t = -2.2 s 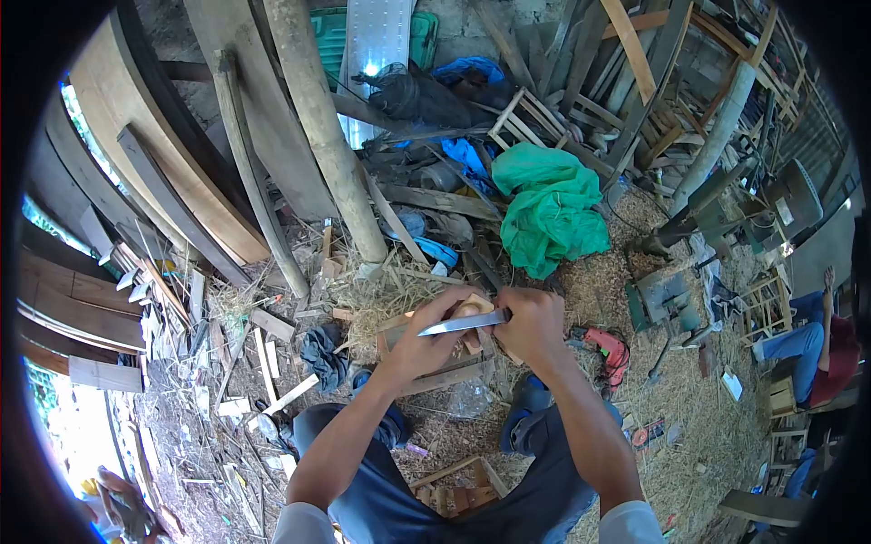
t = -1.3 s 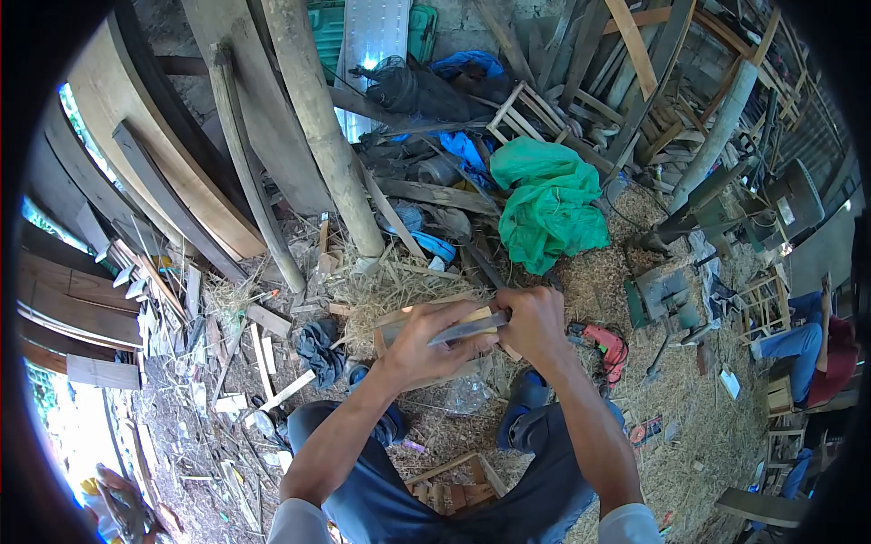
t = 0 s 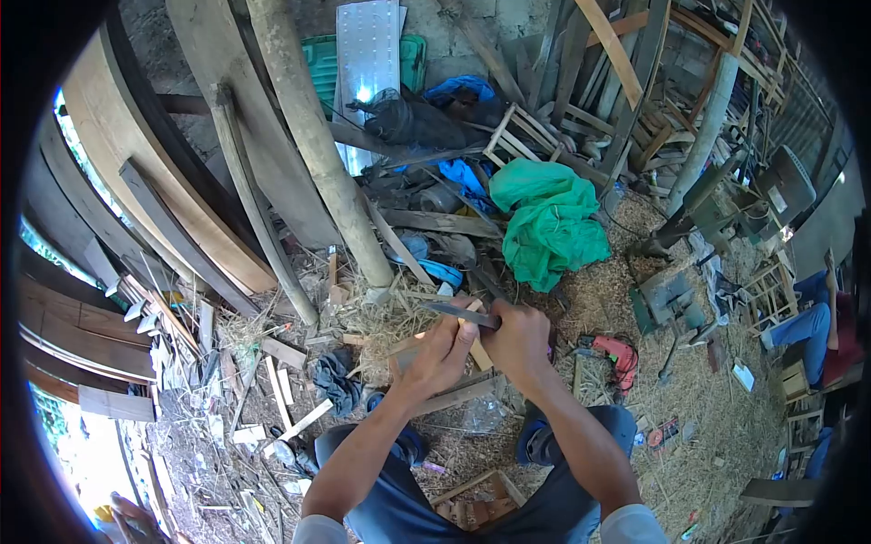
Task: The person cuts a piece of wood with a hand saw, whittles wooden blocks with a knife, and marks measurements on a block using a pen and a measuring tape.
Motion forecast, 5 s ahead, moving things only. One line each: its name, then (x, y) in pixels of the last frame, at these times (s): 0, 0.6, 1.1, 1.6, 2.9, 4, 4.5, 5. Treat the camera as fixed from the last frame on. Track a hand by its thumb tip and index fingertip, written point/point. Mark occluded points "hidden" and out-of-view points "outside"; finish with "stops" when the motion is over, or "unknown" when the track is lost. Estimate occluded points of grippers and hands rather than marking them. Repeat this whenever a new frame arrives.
knife with black handle: (465, 314) (475, 313) (514, 272) (461, 338) (467, 340) (464, 344) (524, 287) (469, 315)
small light wooden block: (471, 311) (482, 311) (473, 319) (477, 320) (481, 324) (477, 328) (450, 313) (424, 339)
left hand: (470, 323)/(473, 313) (488, 321)/(489, 302) (473, 326)/(475, 307) (483, 334)/(478, 304) (492, 340)/(485, 312) (489, 346)/(480, 315) (461, 323)/(458, 323) (393, 311)/(401, 316)
right hand: (486, 321)/(494, 319) (508, 308)/(508, 307) (533, 291)/(541, 294) (489, 331)/(494, 322) (496, 331)/(502, 326) (488, 333)/(495, 327) (535, 310)/(544, 301) (462, 340)/(461, 351)

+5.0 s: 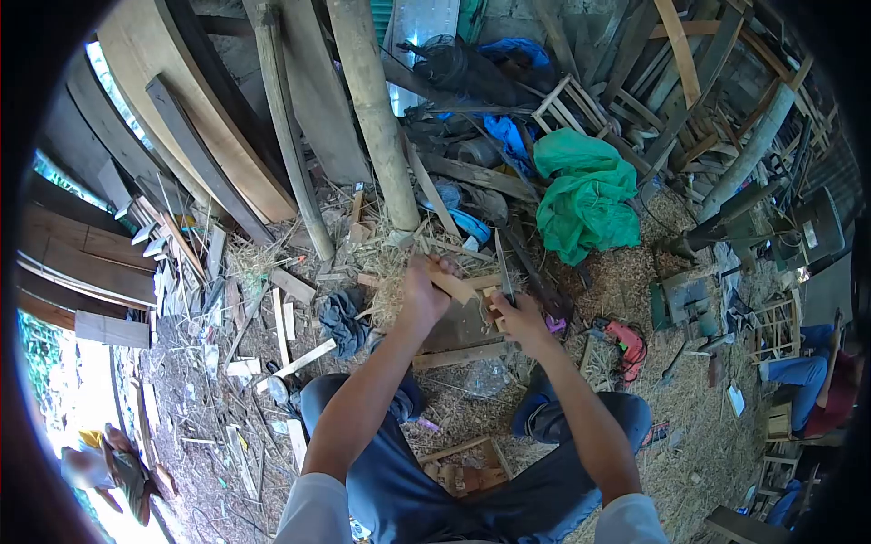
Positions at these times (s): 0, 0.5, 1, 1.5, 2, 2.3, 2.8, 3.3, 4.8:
knife with black handle: (504, 271) (555, 251) (501, 317) (497, 328) (507, 277) (530, 269) (528, 265) (495, 291) (483, 311)
small light wooden block: (453, 287) (491, 261) (458, 308) (459, 322) (481, 304) (492, 319) (482, 289) (459, 312) (457, 318)
left hand: (425, 253)/(434, 259) (456, 243)/(466, 245) (445, 300)/(441, 296) (449, 332)/(460, 311) (484, 316)/(486, 288) (503, 319)/(500, 304) (469, 279)/(462, 267) (458, 306)/(459, 291) (490, 338)/(501, 310)
right hand: (493, 295)/(488, 307) (523, 278)/(518, 279) (488, 330)/(491, 334) (497, 338)/(504, 327) (499, 310)/(504, 313) (517, 307)/(520, 309) (512, 307)/(515, 313) (493, 320)/(496, 317) (560, 313)/(562, 296)

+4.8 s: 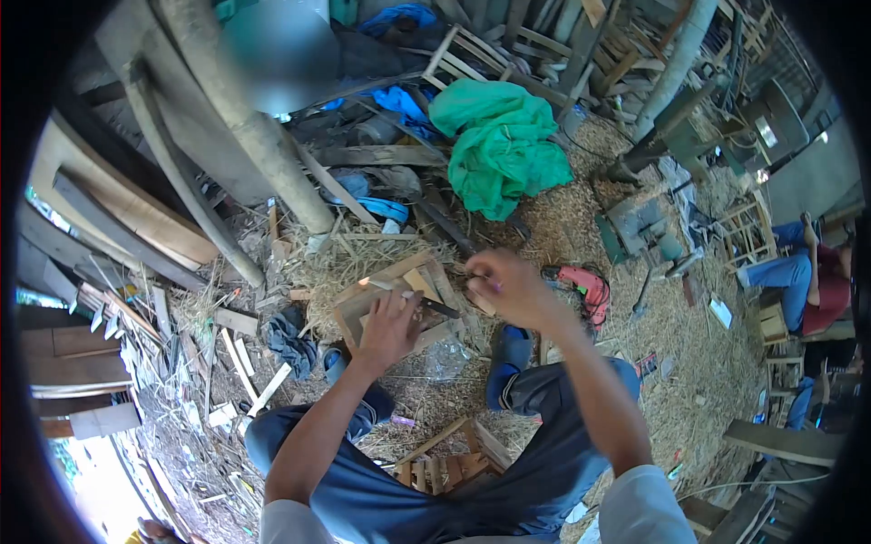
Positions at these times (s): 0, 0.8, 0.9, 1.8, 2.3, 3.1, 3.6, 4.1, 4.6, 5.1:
knife with black handle: (415, 298) (415, 298) (415, 298) (415, 298) (415, 298) (406, 280) (431, 287) (399, 294) (398, 298) (411, 285)
small light wooden block: (422, 286) (422, 286) (422, 286) (422, 286) (422, 286) (422, 286) (421, 292) (394, 313) stops
small light wooden block: (482, 302) (482, 302) (482, 302) (493, 290) (464, 280) (340, 328) (333, 322) (324, 315) stops
left hand: (416, 328)/(418, 295) (512, 291)/(510, 284) (516, 293)/(513, 284) (495, 299)/(493, 302) (447, 277)/(447, 277) (339, 308)/(332, 299) (373, 326)/(362, 303) (368, 328)/(351, 300) (371, 335)/(367, 315) (380, 330)/(381, 310)
right hand: (476, 286)/(475, 266) (515, 277)/(522, 279) (520, 272)/(525, 277) (509, 303)/(512, 297) (493, 280)/(488, 269) (427, 307)/(433, 297) (423, 310)/(441, 296) (409, 322)/(414, 302) (410, 328)/(414, 305) (421, 313)/(429, 297)

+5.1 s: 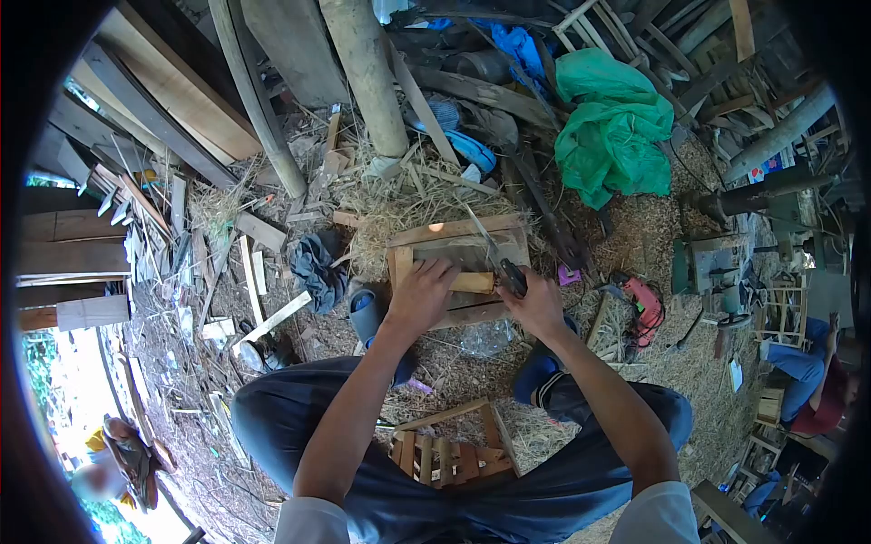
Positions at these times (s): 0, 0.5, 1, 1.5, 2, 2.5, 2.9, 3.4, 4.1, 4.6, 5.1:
knife with black handle: (494, 250) (483, 244) (493, 211) (517, 182) (513, 180) (525, 173) (522, 169) (538, 156) (540, 152) (537, 150) (548, 147)
small light wooden block: (467, 287) (462, 255) (456, 250) (473, 226) (470, 224) (483, 210) (484, 205) (482, 190) (492, 193) (487, 187) (495, 189)
small light wooden block: (467, 280) (462, 249) (461, 244) (472, 236) (465, 234) (474, 230) (480, 231) (475, 220) (479, 220) (476, 216) (485, 215)
black pen: hidden (514, 279) (531, 251) (558, 238) (559, 232) (560, 242) (562, 242) (578, 241) (600, 231) (599, 229) (609, 228)
left hand: (448, 294)/(456, 271) (472, 273)/(462, 271) (445, 231)/(441, 239) (439, 227)/(439, 221) (439, 228)/(431, 211) (444, 221)/(437, 200) (454, 224)/(446, 209) (447, 216)/(423, 197) (458, 214)/(424, 189) (448, 207)/(426, 191) (450, 207)/(435, 193)
right hand: (503, 289)/(515, 273) (478, 282)/(479, 286) (489, 267)/(492, 265) (510, 240)/(511, 238) (518, 229)/(519, 239) (539, 215)/(553, 250) (544, 212)/(547, 249) (551, 224)/(544, 229) (554, 230)/(552, 231) (553, 231)/(548, 233) (557, 231)/(556, 228)

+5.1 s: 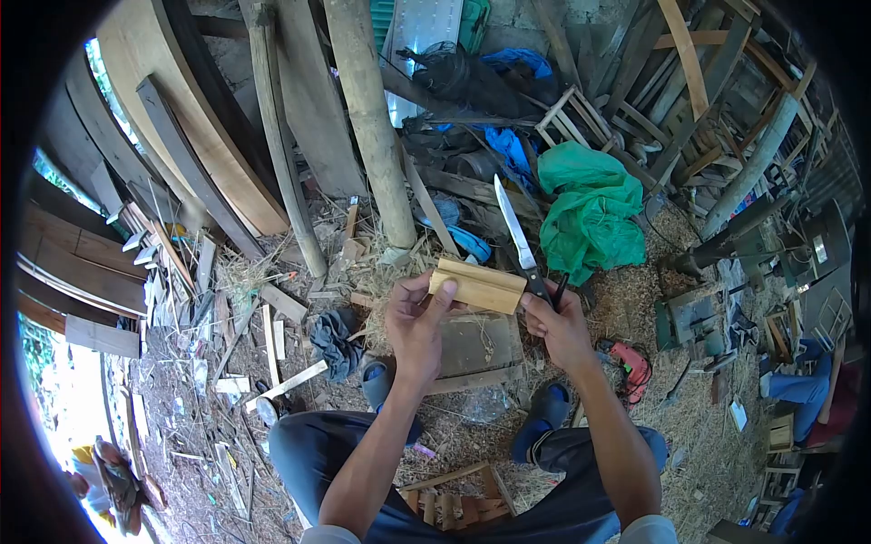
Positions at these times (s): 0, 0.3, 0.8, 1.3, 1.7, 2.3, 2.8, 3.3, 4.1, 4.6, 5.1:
knife with black handle: (520, 239) (517, 241) (515, 246) (516, 246) (522, 242) (517, 249) (522, 326) (513, 332) hidden hidden hidden
small light wooden block: (482, 273) (477, 274) (476, 274) (480, 272) (481, 272) (479, 278) (466, 353) stops
small light wooden block: (474, 291) (470, 292) (470, 293) (474, 290) (476, 289) (474, 295) (465, 346) stops
black pen: (559, 292) (555, 293) (552, 295) (554, 292) (558, 290) (552, 295) (529, 342) (520, 346) (492, 354) (485, 352) (497, 351)
left hand: (450, 284)/(440, 276) (443, 282)/(437, 279) (443, 283)/(437, 282) (442, 281)/(437, 277) (448, 281)/(440, 281) (451, 286)/(439, 281) (465, 342)/(455, 319) (459, 345)/(449, 333) stops
right hand: (522, 298)/(523, 297) (519, 296)/(518, 295) (517, 298)/(515, 300) (518, 296)/(513, 298) (523, 293)/(518, 295) (510, 299)/(513, 302) (519, 334)/(525, 340) (515, 346)/(517, 346) (488, 352)/(486, 342) (479, 352)/(478, 340) (488, 345)/(486, 333)

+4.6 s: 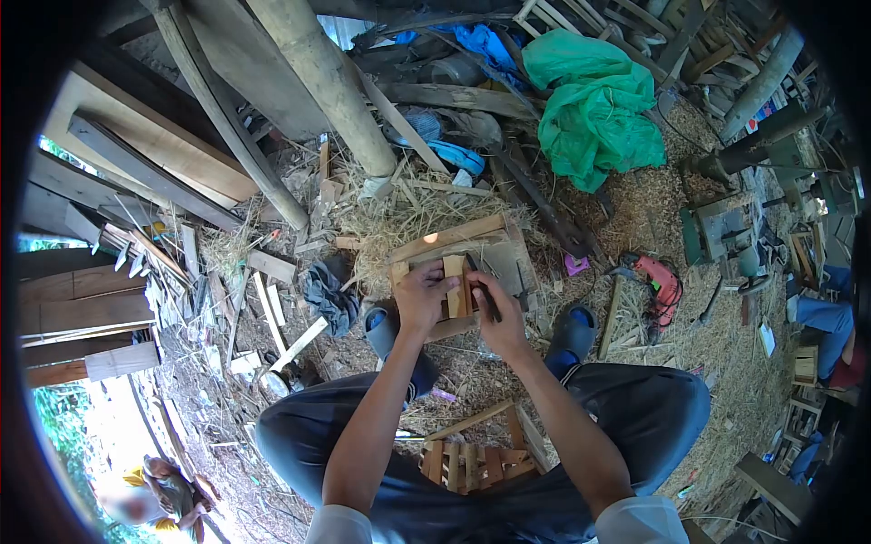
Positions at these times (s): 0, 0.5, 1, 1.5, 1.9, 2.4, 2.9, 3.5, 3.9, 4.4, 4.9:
black pen: (485, 290) (500, 286) (495, 286) (495, 287) (490, 289) (488, 288) (487, 288) (487, 289) (494, 283) (492, 285) (511, 269)
right hand: (477, 290)/(475, 276) (487, 280)/(484, 264) (482, 282)/(480, 267) (477, 283)/(477, 274) (475, 284)/(474, 272) (475, 284)/(473, 273) (474, 283)/(473, 272) (474, 284)/(474, 272) (478, 279)/(478, 267) (476, 281)/(476, 270) (501, 267)/(499, 266)

